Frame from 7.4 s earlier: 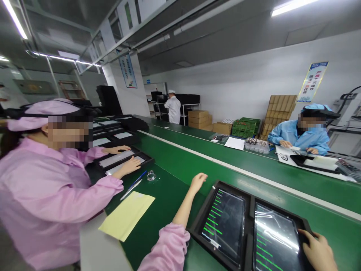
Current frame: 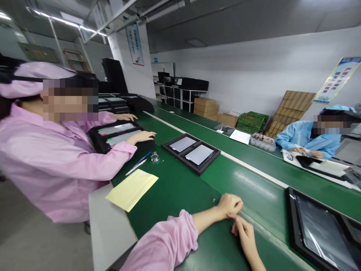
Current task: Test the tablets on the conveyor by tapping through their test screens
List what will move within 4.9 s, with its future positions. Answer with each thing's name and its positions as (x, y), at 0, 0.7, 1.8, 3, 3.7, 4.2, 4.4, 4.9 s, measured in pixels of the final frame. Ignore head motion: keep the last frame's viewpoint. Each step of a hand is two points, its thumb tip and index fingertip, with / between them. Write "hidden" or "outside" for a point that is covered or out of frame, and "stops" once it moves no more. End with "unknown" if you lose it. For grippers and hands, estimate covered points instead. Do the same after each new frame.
black foam tray with two tablets: (191, 151) (198, 155) (241, 253) (239, 267) (237, 266) outside outside (245, 270)
left hand: (241, 202)/(242, 206) (215, 176)/(212, 174) (193, 220)/(191, 204) (190, 228)/(197, 226) (196, 220)/(191, 198) (195, 225)/(193, 203) (196, 226)/(194, 204) (201, 231)/(205, 223)
right hand: (237, 219)/(229, 220) (238, 213)/(233, 212) outside outside outside outside outside outside

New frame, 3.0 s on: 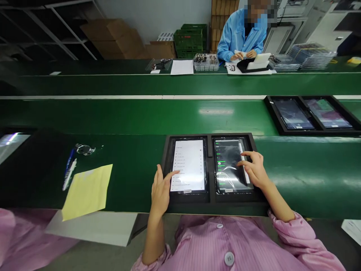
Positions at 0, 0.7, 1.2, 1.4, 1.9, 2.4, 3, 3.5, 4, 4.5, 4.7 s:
left hand: (166, 178)/(175, 171) (172, 168)/(158, 158) (171, 172)/(161, 161) (171, 173)/(160, 161) (175, 174)/(177, 166) (201, 152)/(203, 143) (204, 155)/(204, 139) (206, 154)/(207, 143) (195, 142)/(196, 149) (204, 135)/(204, 141) (202, 139)/(202, 142)
right hand: (248, 165)/(238, 165) (235, 170)/(226, 169) (259, 159)/(258, 147) (250, 158)/(258, 142) (238, 164)/(230, 162) (241, 144)/(235, 146) (235, 148)/(231, 142) (239, 145)/(236, 148) (242, 142)/(237, 146) (248, 136)/(242, 142) (243, 139)/(242, 145)

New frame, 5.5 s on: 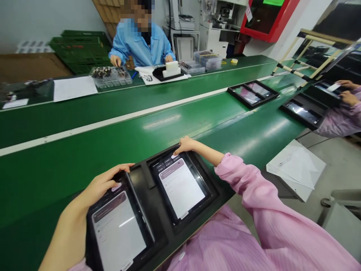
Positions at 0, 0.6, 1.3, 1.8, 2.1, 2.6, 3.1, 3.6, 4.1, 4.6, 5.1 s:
left hand: (116, 182)/(126, 174) (136, 193)/(138, 172) (139, 186)/(138, 172) (140, 206)/(139, 170) (143, 198)/(139, 171) (145, 183)/(138, 170) (141, 178)/(138, 172) (143, 178)/(140, 169) (80, 198)/(90, 198) (80, 200)/(87, 202) (35, 212)/(42, 215)
right hand: (171, 157)/(180, 148) (185, 171)/(184, 147) (188, 163)/(186, 164) (187, 174)/(184, 178) (188, 169)/(184, 173) (198, 159)/(193, 159) (200, 160)/(192, 155) stops

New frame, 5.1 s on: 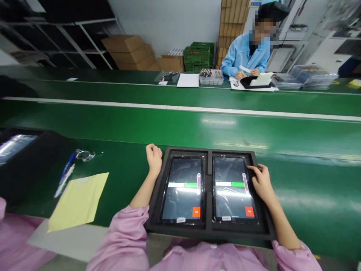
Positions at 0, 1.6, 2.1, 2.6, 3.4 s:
left hand: (155, 145)/(155, 148) (149, 146)/(149, 141) (162, 151)/(158, 144) (160, 145)/(152, 138) (164, 205)/(164, 181)

